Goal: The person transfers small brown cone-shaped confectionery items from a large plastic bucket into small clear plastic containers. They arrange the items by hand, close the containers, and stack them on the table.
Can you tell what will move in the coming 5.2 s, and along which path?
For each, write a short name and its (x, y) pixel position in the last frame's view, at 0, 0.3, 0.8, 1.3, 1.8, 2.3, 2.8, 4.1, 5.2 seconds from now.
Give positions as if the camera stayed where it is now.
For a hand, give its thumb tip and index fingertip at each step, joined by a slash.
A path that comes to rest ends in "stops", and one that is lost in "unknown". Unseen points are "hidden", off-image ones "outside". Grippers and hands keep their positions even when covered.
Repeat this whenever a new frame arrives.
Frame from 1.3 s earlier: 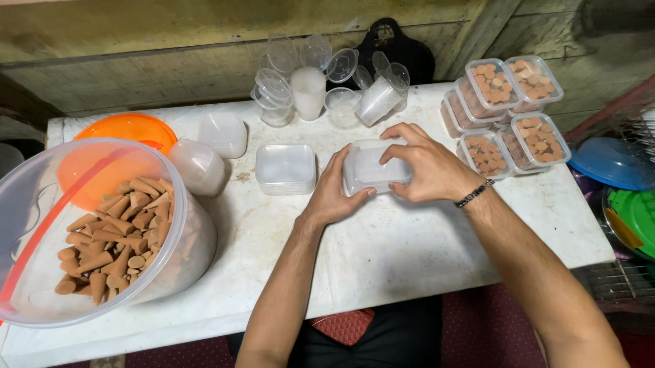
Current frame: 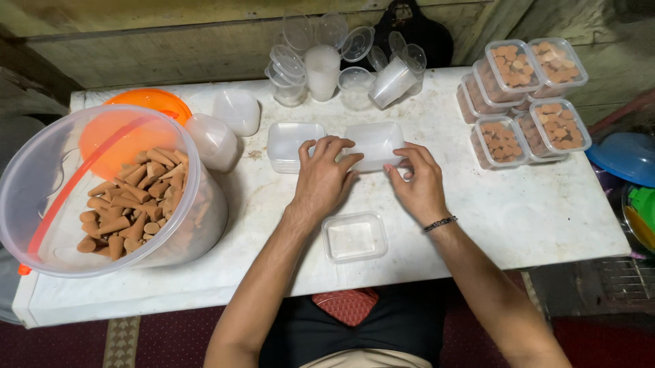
stack of clear rectangular containers: (372, 146) (365, 139) (337, 145) stops
left hand: (356, 173)/(360, 159) (347, 161)/(350, 150) (255, 237)/(251, 209) (151, 227)/(157, 214) (157, 214)/(154, 203) (172, 238)/(179, 217) (155, 239)/(169, 224) (155, 172)/(159, 167) (180, 173)/(181, 172)
right hand: (388, 169)/(395, 154) (378, 161)/(385, 148) (293, 187)/(298, 157) (143, 168)/(126, 168) (141, 157)/(131, 151) (140, 159)/(129, 156) (142, 159)/(131, 156) (190, 180)/(173, 173) (188, 183)/(180, 174)

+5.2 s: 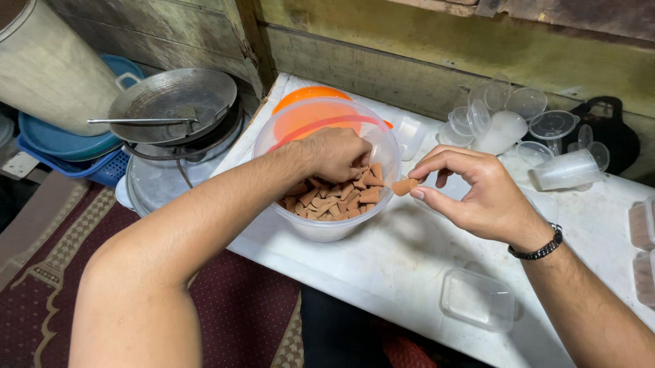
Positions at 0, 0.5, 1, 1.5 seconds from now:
small brown cone: (404, 187) (404, 187) (394, 192) (393, 193)
left hand: (356, 170)/(356, 169) (318, 194)/(319, 186) (306, 202)/(312, 215) (300, 211)/(303, 209)
right hand: (413, 189)/(410, 179) (413, 190)/(410, 179) (402, 193)/(399, 184) (401, 196)/(398, 187)

